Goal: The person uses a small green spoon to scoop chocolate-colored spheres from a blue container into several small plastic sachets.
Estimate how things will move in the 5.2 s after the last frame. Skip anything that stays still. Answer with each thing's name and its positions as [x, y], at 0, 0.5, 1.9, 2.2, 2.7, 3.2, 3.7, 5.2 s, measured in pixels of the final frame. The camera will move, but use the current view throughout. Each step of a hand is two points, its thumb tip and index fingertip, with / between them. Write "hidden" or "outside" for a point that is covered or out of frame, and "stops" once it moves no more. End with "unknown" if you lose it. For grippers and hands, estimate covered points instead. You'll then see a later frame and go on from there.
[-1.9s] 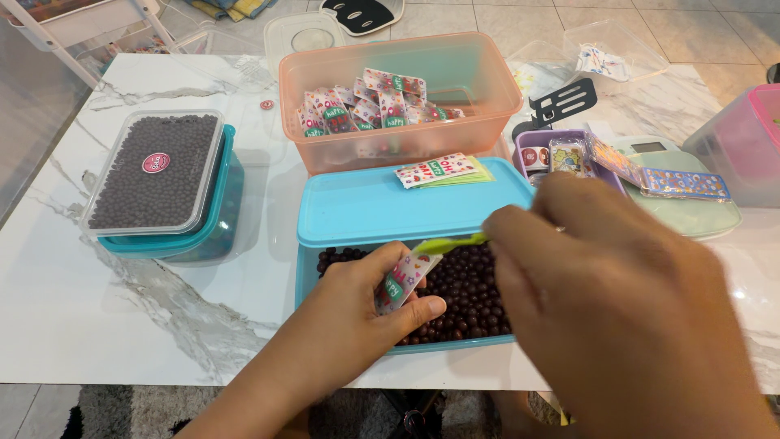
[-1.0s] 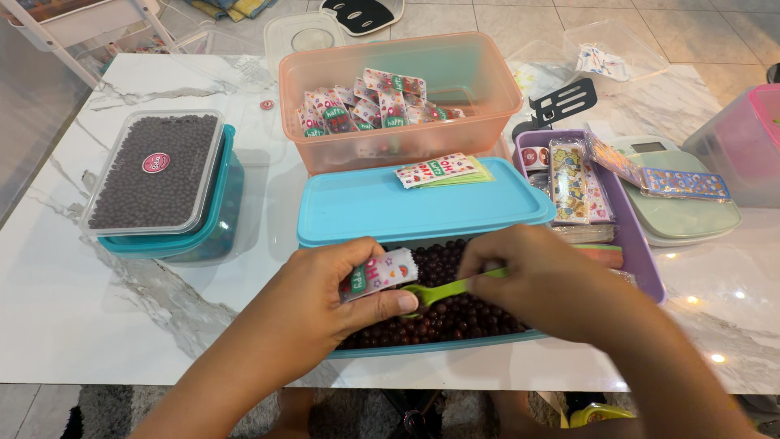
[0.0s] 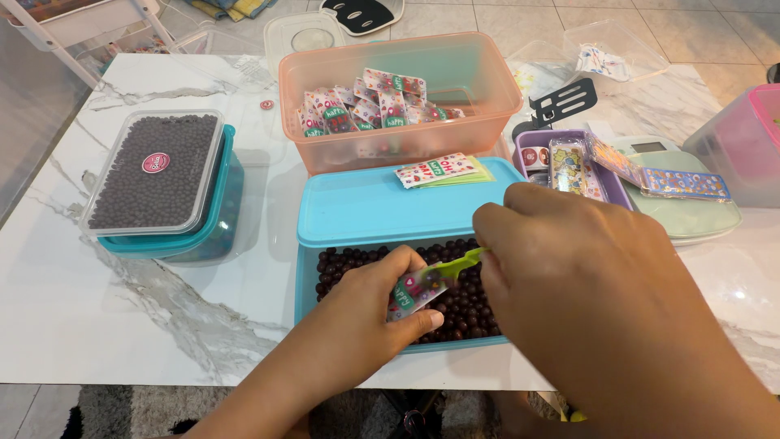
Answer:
small green spoon: [469, 260] [472, 292] [481, 229] [487, 275] [452, 283] [522, 226] [489, 212] [434, 190]
printed plastic sachet: [414, 291] [397, 272] [413, 275] [393, 259] [372, 253] [402, 271] [411, 270] [435, 279]
left hand: [440, 322]/[412, 293] [428, 313]/[387, 281] [444, 325]/[428, 282] [436, 304]/[420, 260] [418, 281]/[391, 274] [436, 306]/[414, 264] [447, 310]/[416, 292] [448, 300]/[455, 277]
right hand: [494, 260]/[515, 263] [502, 286]/[498, 281] [514, 232]/[523, 223] [511, 269]/[512, 266] [462, 286]/[470, 281] [548, 227]/[555, 229] [530, 218]/[527, 197] [452, 238]/[459, 239]

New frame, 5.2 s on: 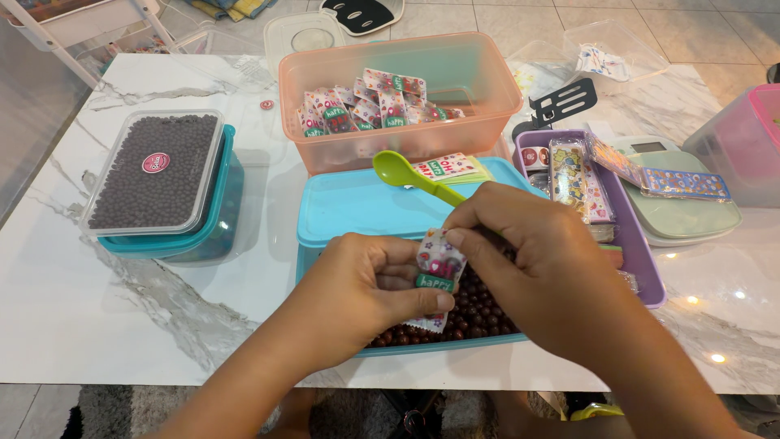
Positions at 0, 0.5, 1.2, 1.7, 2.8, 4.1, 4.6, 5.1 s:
small green spoon: [435, 189] [528, 160] [539, 169] [548, 178] [502, 134] [451, 128] [488, 131] [525, 196]
printed plastic sachet: [436, 278] [336, 66] [350, 107] [346, 102] stops
printed plastic sachet: [441, 167] [441, 167] [441, 167] [448, 165] [435, 168] [425, 193] [392, 148] [340, 162]
printed plastic sachet: hidden hidden hidden hidden [438, 173] [435, 197] [455, 171] [463, 180]
left hand: [449, 299]/[457, 276] [344, 76]/[342, 67] [343, 93]/[305, 51] [422, 176]/[428, 163] [402, 167]/[402, 165] [427, 190]/[421, 177] [385, 151]/[372, 156] [338, 167]/[352, 164]
right hand: [454, 237]/[460, 238] [583, 208]/[546, 207] [595, 213]/[557, 211] [610, 228]/[573, 224] [504, 151]/[491, 169] [447, 160]/[461, 187] [474, 158]/[474, 166] [526, 204]/[508, 199]

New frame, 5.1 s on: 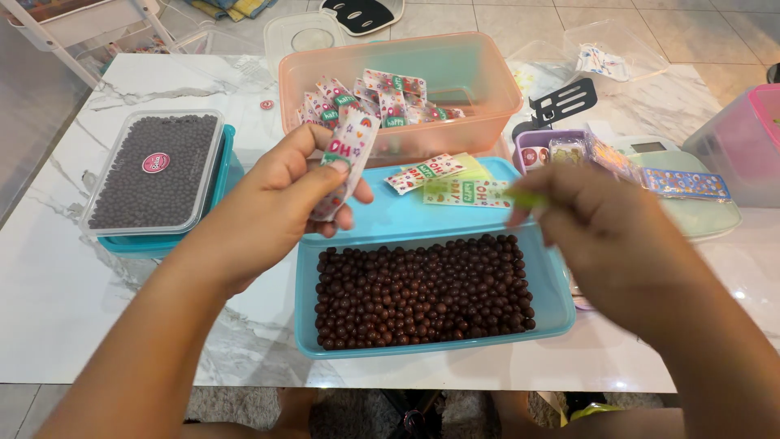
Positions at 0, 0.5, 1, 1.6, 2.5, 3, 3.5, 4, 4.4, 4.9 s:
small green spoon: [526, 198] [412, 289] [454, 291] [514, 263] [515, 243] [410, 298] [487, 275] [511, 260] [474, 243] [452, 297]
printed plastic sachet: [342, 163] [377, 218] [380, 289] [411, 299] [408, 269] [375, 268] [391, 279] [422, 291] [418, 276] [413, 274]
left hand: [340, 168]/[354, 165] [377, 219]/[399, 224] [390, 284]/[385, 300] [408, 293]/[413, 295] [419, 299]/[395, 277] [402, 298]/[387, 267] [412, 318]/[382, 291] [430, 330]/[419, 283] [439, 322]/[432, 281] [423, 312]/[415, 276]
right hand: [527, 206]/[509, 201] [440, 288]/[442, 297] [474, 288]/[483, 287] [547, 256]/[559, 261] [551, 241]/[576, 256] [427, 294]/[422, 295] [503, 272]/[507, 272] [547, 259]/[543, 258] [517, 258]/[526, 265] [481, 290]/[479, 284]

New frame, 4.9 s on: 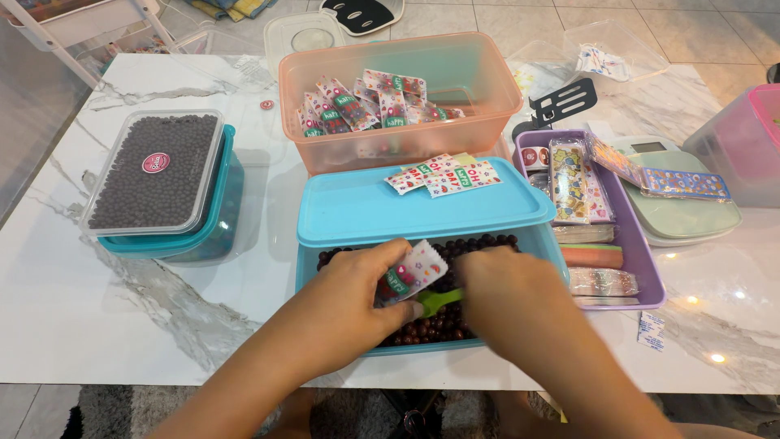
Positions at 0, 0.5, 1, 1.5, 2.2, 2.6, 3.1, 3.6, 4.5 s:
small green spoon: [448, 296] [449, 285] [514, 244] [494, 235] [439, 295] [489, 264] [512, 253] [442, 201] [432, 219]
printed plastic sachet: [408, 273] [378, 263] [412, 282] [420, 278] [388, 263] [389, 272] [423, 287] [425, 260] [416, 283]
left hand: [419, 311]/[410, 275] [397, 302]/[385, 268] [422, 325]/[407, 290] [438, 325]/[424, 306] [407, 292]/[408, 285] [409, 301]/[404, 272] [435, 318]/[414, 292] [444, 300]/[443, 263] [426, 282]/[432, 281]
right hand: [477, 288]/[475, 283] [471, 285]/[476, 287] [542, 246]/[553, 246] [535, 234]/[553, 243] [451, 290]/[454, 284] [517, 265]/[518, 267] [551, 249]/[552, 246] [431, 234]/[459, 250] [415, 246]/[436, 258]

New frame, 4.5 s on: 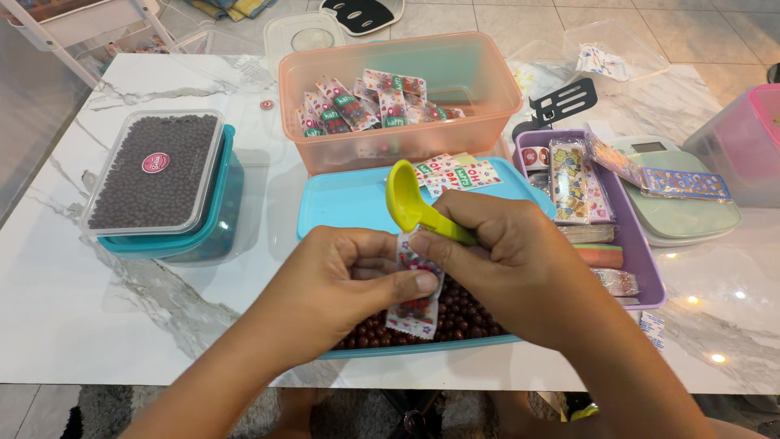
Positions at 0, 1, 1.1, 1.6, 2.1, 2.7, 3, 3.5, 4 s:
small green spoon: [433, 219] [545, 195] [544, 199] [546, 208] [521, 227] [455, 215] [487, 266] [421, 308] [506, 271]
printed plastic sachet: [417, 283] [432, 82] [429, 87] [431, 89] stops
printed plastic sachet: [462, 178] [462, 178] [462, 178] [462, 178] [472, 165] [409, 264] [369, 279] [383, 275] [400, 298]
left hand: [426, 282]/[433, 281] [422, 62]/[418, 42] [414, 61]/[409, 45] [457, 90]/[448, 77] [450, 168]/[452, 155] [421, 261]/[407, 266] [372, 272]/[363, 298] [369, 271]/[355, 284] [390, 286]/[390, 291]
right hand: [416, 246]/[436, 258] [561, 227]/[556, 232] [560, 232]/[553, 236] [562, 237]/[554, 237] [541, 243]/[540, 244] [454, 243]/[455, 253] [507, 279]/[521, 283] [441, 302]/[433, 301] [538, 266]/[536, 271]

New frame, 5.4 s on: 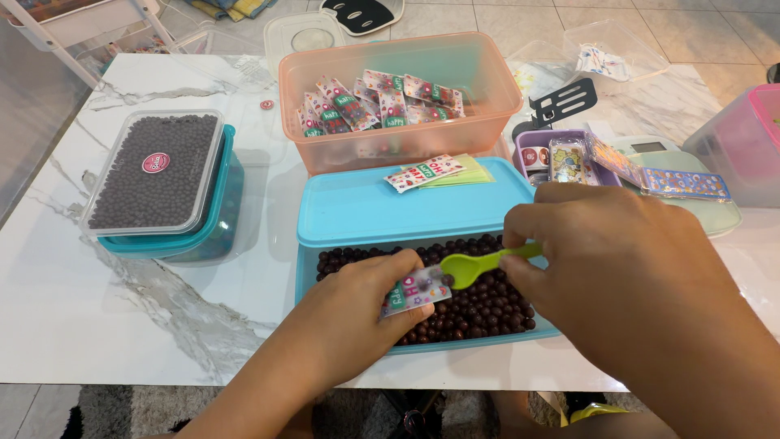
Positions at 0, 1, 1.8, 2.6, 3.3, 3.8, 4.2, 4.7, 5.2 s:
small green spoon: [494, 260] [431, 294] [517, 266] [511, 250] [477, 282] [528, 241] [518, 163] [441, 214] [451, 224]
printed plastic sachet: [412, 291] [375, 266] [414, 295] [416, 288] [388, 276] [430, 281] [426, 252] [435, 279] [435, 303]
left hand: [429, 310]/[411, 285] [402, 284]/[362, 279] [441, 325]/[413, 300] [435, 317]/[416, 298] [409, 301]/[388, 286] [454, 315]/[423, 296] [478, 284]/[449, 264] [440, 245]/[467, 250] [454, 283]/[469, 280]
right hand: [504, 259]/[524, 255] [445, 296]/[448, 287] [540, 266]/[540, 266] [541, 251]/[559, 251] [497, 284]/[504, 285] [555, 242]/[568, 240] [530, 192]/[549, 189] [446, 227]/[443, 235] [444, 252]/[450, 259]

